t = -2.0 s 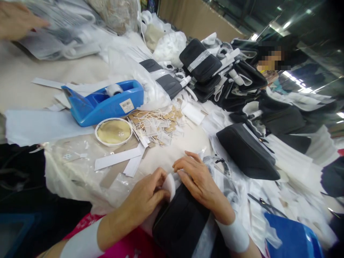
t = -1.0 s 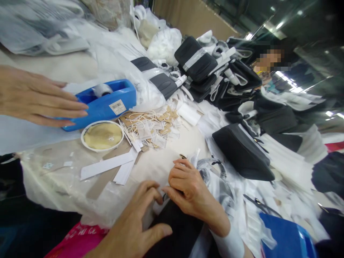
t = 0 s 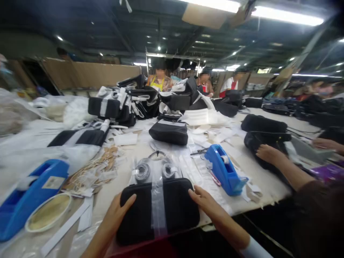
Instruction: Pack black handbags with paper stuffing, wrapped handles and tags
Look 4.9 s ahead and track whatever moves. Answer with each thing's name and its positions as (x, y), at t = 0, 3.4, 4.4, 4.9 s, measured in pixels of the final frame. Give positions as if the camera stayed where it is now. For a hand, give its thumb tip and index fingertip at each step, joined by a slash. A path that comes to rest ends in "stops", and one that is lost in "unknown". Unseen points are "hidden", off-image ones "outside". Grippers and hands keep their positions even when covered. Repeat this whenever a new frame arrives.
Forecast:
black handbag with wrapped handles: (169, 132) (169, 129) (171, 123) (162, 203)
left hand: (135, 193)/(134, 188) (177, 126)/(176, 123) (171, 118)/(172, 115) unknown
right hand: (187, 189)/(187, 191) (179, 130)/(174, 132) (172, 135)/(172, 131) (161, 221)/(151, 196)

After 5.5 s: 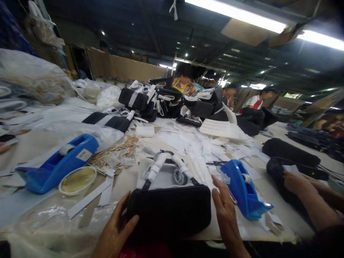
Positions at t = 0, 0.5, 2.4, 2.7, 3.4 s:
black handbag with wrapped handles: (169, 210) (161, 199) (173, 192) (166, 196) (163, 201)
left hand: (133, 213)/(128, 195) (138, 200)/(132, 186) unknown
right hand: (211, 191)/(210, 178) (173, 173)/(166, 172) (150, 192)/(155, 188) (148, 194)/(154, 186) (168, 158)/(169, 162)

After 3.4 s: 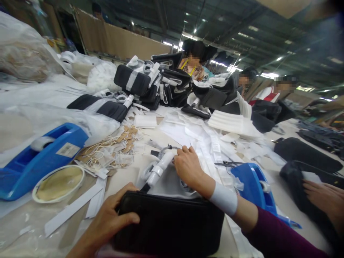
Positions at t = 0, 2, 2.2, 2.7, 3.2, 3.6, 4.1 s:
black handbag with wrapped handles: (169, 221) (166, 215) (163, 215) (170, 211) (171, 210) (174, 211) (170, 210)
left hand: (140, 214)/(138, 201) (140, 214)/(140, 199) (141, 210)/(139, 188) (145, 195)/(139, 187) (151, 189)/(141, 185) (153, 187)/(150, 180) (163, 173)/(157, 161)
right hand: (175, 160)/(176, 165) (203, 203)/(203, 194) (204, 204)/(206, 192) (202, 200)/(208, 194) (197, 192)/(202, 189) (196, 192)/(203, 188) (186, 176)/(193, 165)

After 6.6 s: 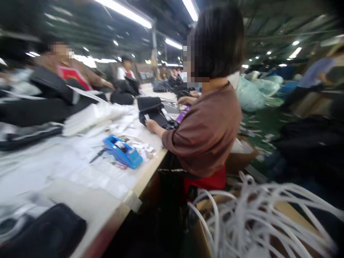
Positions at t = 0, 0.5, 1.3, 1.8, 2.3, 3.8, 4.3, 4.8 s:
white foam tube: hidden hidden (70, 177) (75, 192) (78, 193) hidden hidden hidden

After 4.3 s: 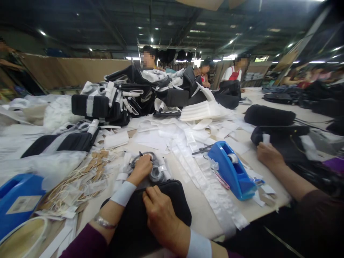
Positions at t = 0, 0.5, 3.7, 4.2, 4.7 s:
black handbag with wrapped handles: (145, 215) (150, 213) (151, 186) (147, 191) (146, 211)
left hand: (153, 161)/(152, 160) (150, 160)/(150, 160) (133, 155)/(138, 154) (128, 152)/(132, 154) (130, 149)/(129, 148)

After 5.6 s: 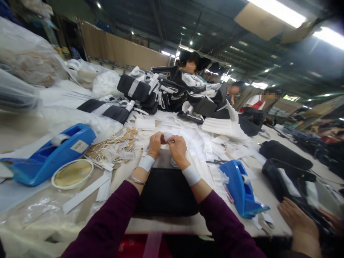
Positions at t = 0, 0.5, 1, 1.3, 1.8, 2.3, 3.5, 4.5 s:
translucent white paper strip: (167, 138) (158, 163) (162, 180) (164, 180) (165, 181) (164, 184) (165, 210) (166, 201)
right hand: (170, 141)/(168, 142) (163, 168)/(155, 171) (162, 197)/(159, 203) (163, 196)/(162, 203) (164, 201)/(164, 205) (166, 202)/(163, 205) (171, 252)/(163, 252) (171, 195)/(168, 201)

